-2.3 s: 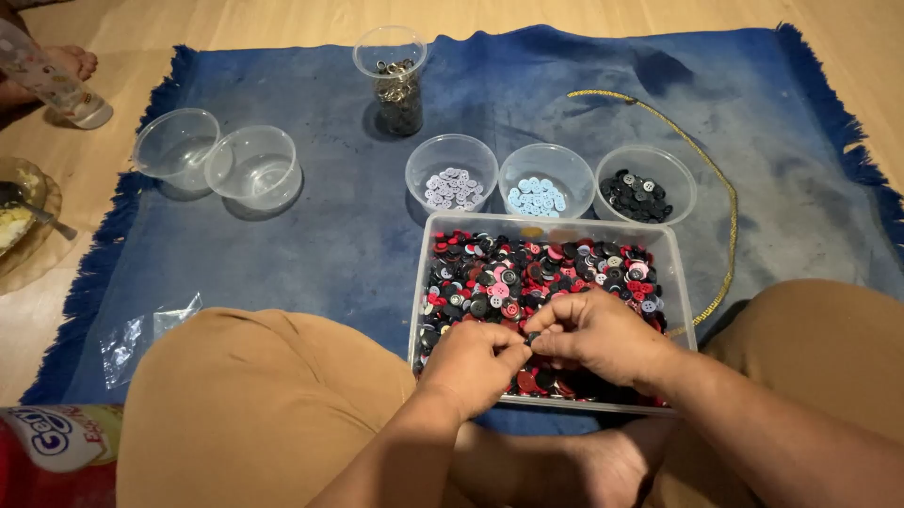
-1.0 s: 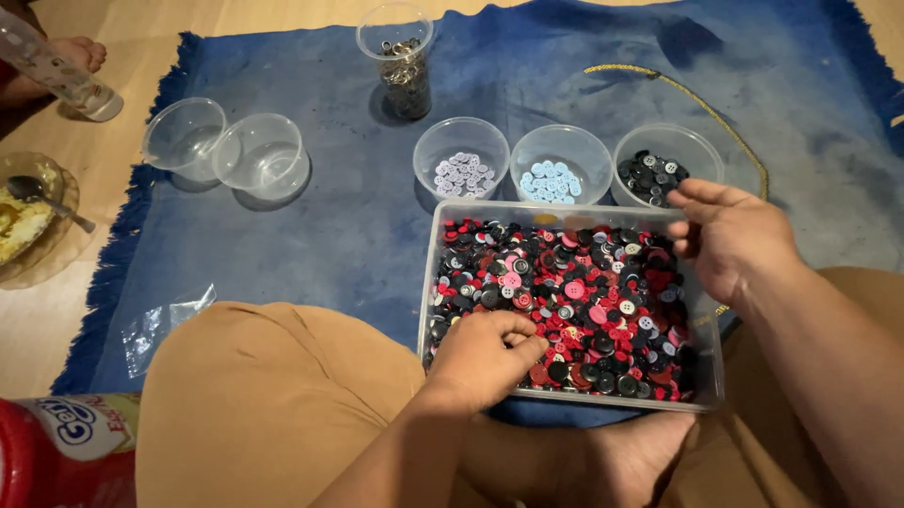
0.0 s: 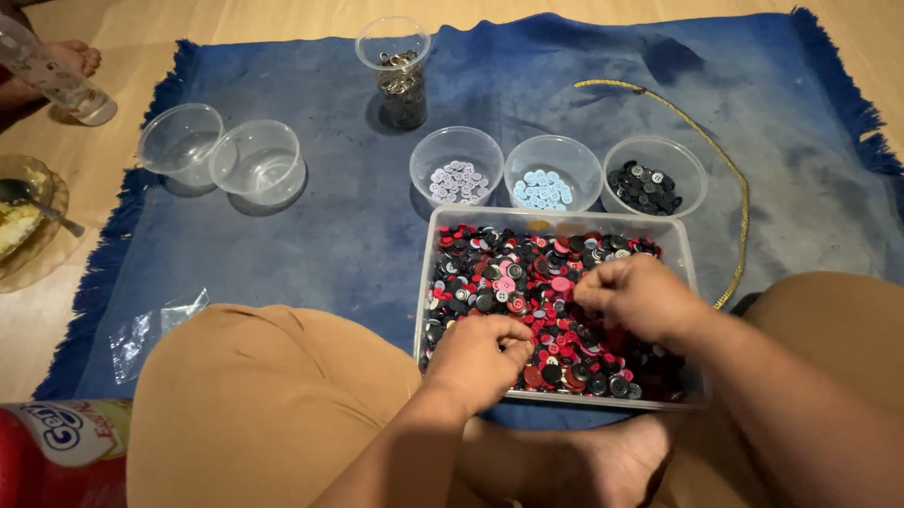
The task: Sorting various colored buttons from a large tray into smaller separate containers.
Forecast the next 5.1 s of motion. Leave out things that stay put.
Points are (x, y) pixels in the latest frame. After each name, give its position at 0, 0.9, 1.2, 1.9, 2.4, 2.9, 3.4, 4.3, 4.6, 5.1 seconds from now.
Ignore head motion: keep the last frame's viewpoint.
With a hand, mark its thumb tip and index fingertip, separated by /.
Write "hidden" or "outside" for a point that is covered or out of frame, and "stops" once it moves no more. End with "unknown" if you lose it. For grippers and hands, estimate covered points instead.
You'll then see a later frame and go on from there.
black button: hidden hidden hidden hidden (554, 339) (542, 343) (543, 341) (643, 209) (678, 163) (690, 189)
left hand: (522, 355)/(529, 347) (525, 354)/(528, 358) (521, 353)/(527, 359) (510, 339)/(514, 348) (519, 351)/(523, 354) stops
right hand: (584, 300)/(583, 303) (537, 345)/(541, 349) (545, 356)/(548, 355) (544, 365)/(545, 357) (565, 341)/(557, 339) (547, 342)/(543, 339) (551, 346)/(549, 339) (681, 152)/(686, 155) (687, 161)/(684, 156) (701, 189)/(698, 185)

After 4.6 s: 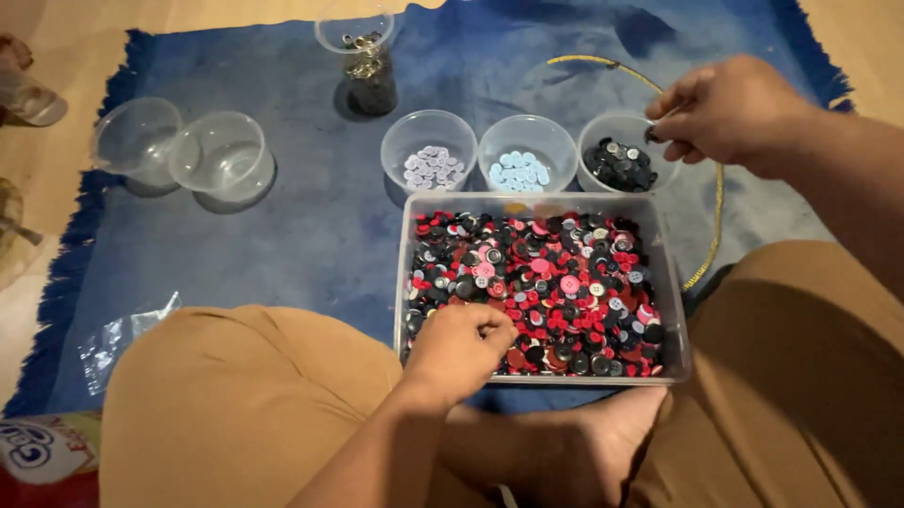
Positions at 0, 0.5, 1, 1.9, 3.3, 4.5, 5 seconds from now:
black button: (651, 134) (664, 161) (668, 161) hidden hidden hidden hidden
left hand: (505, 334)/(507, 336) (504, 332)/(504, 334) (502, 335)/(504, 337) (499, 349)/(503, 338) (489, 350)/(496, 353) (488, 359)/(498, 355) (500, 323)/(513, 314)
right hand: (660, 131)/(657, 127) (674, 160)/(672, 156) (676, 158)/(673, 156) (521, 347)/(515, 329) (517, 341)/(519, 341) (558, 348)/(525, 339) (575, 301)/(565, 294)

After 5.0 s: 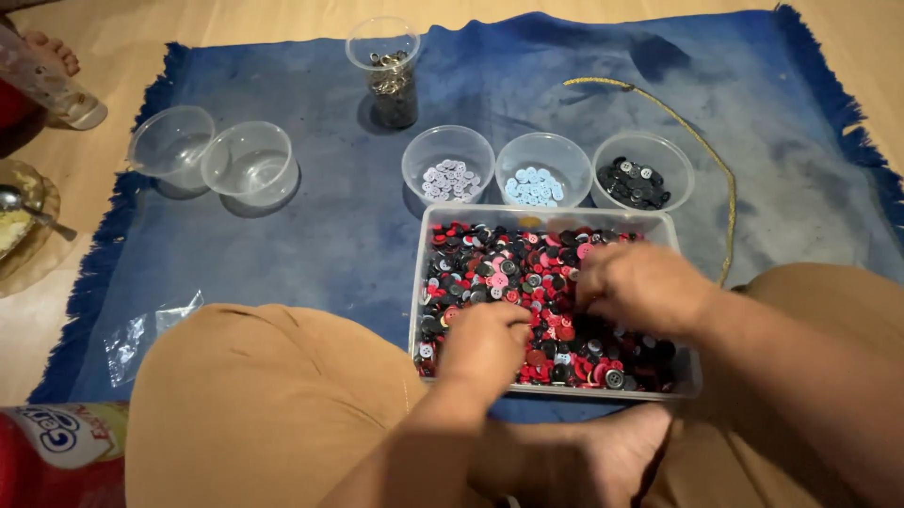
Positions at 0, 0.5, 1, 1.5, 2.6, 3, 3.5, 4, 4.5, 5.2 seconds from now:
black button: hidden hidden (606, 256) hidden (646, 217) hidden hidden hidden hidden hidden
left hand: (519, 332)/(531, 325) (535, 347)/(546, 333) (536, 348)/(542, 333) (518, 359)/(525, 342) (519, 355)/(526, 346) stops
right hand: (593, 315)/(583, 308) (567, 351)/(568, 350) (608, 254)/(614, 258) (637, 232)/(632, 224) (664, 205)/(653, 202) (607, 323)/(596, 312) (606, 291)/(602, 280) (566, 341)/(562, 335) (627, 239)/(618, 233) (590, 323)/(584, 319)

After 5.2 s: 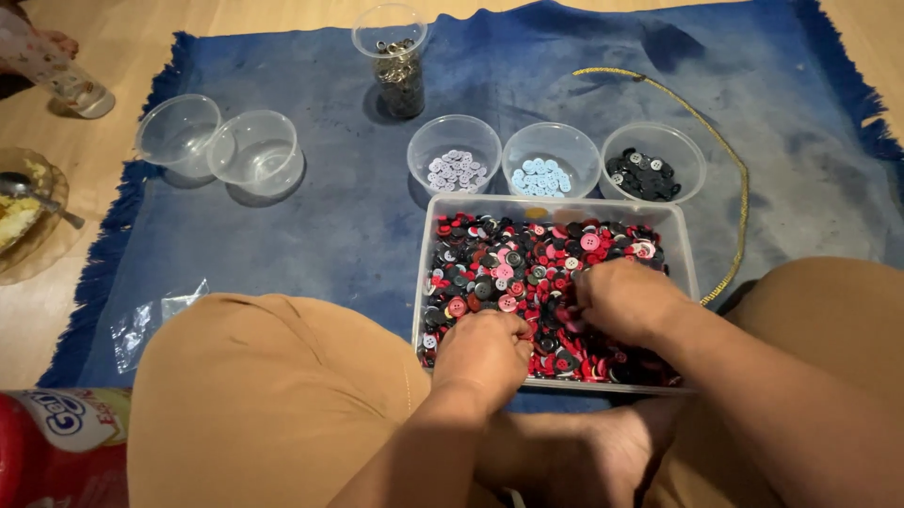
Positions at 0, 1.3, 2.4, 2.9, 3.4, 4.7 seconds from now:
black button: hidden (563, 338) (662, 183) hidden hidden hidden
black button: hidden (541, 331) (533, 337) (529, 327) (517, 317) hidden
left hand: (523, 344)/(529, 334) (536, 345)/(536, 344) (530, 354)/(529, 345) (528, 338)/(529, 336) (520, 336)/(520, 323) (506, 315)/(512, 308)
right hand: (590, 315)/(584, 312) (574, 336)/(571, 336) (647, 194)/(649, 194) (606, 221)/(601, 209) (528, 323)/(525, 322) (639, 182)/(637, 173)

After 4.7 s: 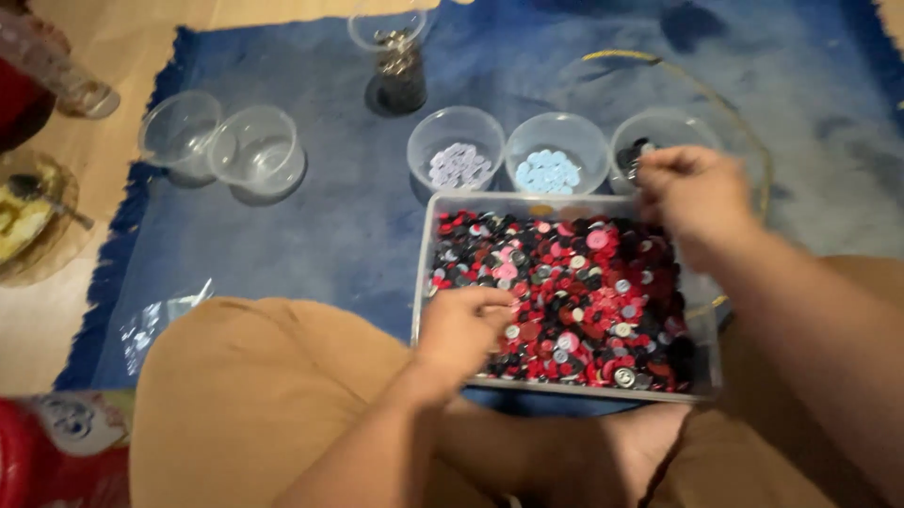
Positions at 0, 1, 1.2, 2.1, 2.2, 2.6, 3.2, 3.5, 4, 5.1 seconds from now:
left hand: (506, 314)/(513, 306) (464, 316)/(465, 322) (471, 341)/(475, 335) (511, 327)/(527, 320) (510, 330)/(526, 323) (526, 347)/(531, 332) (513, 312)/(523, 327) (521, 312)/(530, 329) (525, 329)/(534, 328) (529, 328)/(526, 336)
right hand: (646, 175)/(644, 166) (482, 351)/(499, 354) (513, 331)/(511, 347) (573, 309)/(562, 310) (576, 323)/(571, 319) (552, 341)/(539, 327) (545, 327)/(536, 317) (534, 332)/(532, 329) (545, 334)/(549, 328) (658, 183)/(657, 166)

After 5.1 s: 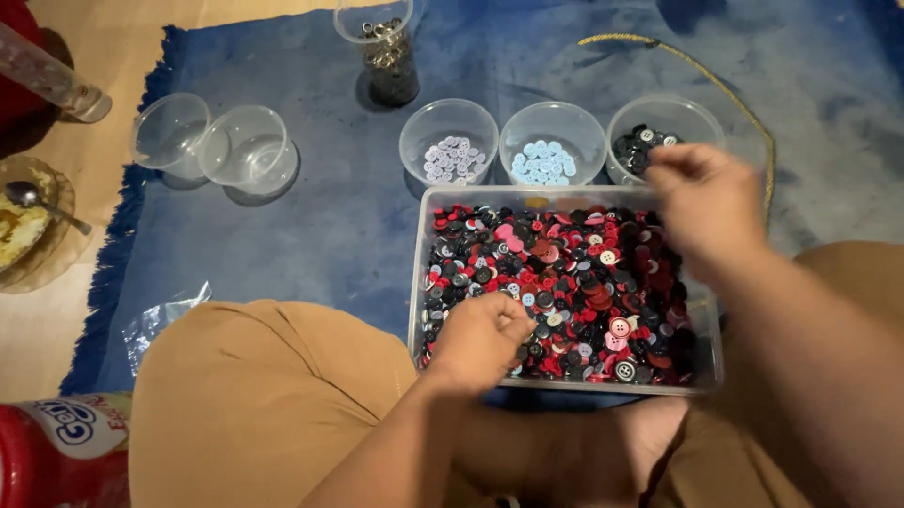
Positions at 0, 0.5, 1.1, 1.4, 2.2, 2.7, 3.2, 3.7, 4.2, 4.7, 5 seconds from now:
black button: hidden hidden (511, 320) (512, 331) (661, 183) hidden hidden hidden hidden hidden hidden
black button: hidden hidden hidden hidden hidden hidden (507, 304) (598, 228) (693, 149) hidden hidden
small red button: hidden hidden hidden hidden hidden hidden hidden hidden (522, 301) (550, 328) (550, 333)
left hand: (526, 327)/(523, 335) (508, 306)/(514, 306) (496, 314)/(506, 310) (488, 304)/(498, 300) (497, 359)/(503, 366) (509, 336)/(515, 340) (501, 316)/(507, 311) (470, 301)/(464, 296) (527, 312)/(527, 314) (552, 347)/(549, 334) (554, 353)/(550, 340)
right hand: (656, 175)/(654, 158) (515, 319)/(510, 308) (527, 328)/(518, 318) (525, 336)/(513, 331) (676, 189)/(670, 176) (649, 186)/(646, 167) (518, 316)/(519, 313) (655, 177)/(654, 173) (700, 156)/(701, 163) (587, 299)/(566, 285) (560, 337)/(564, 336)

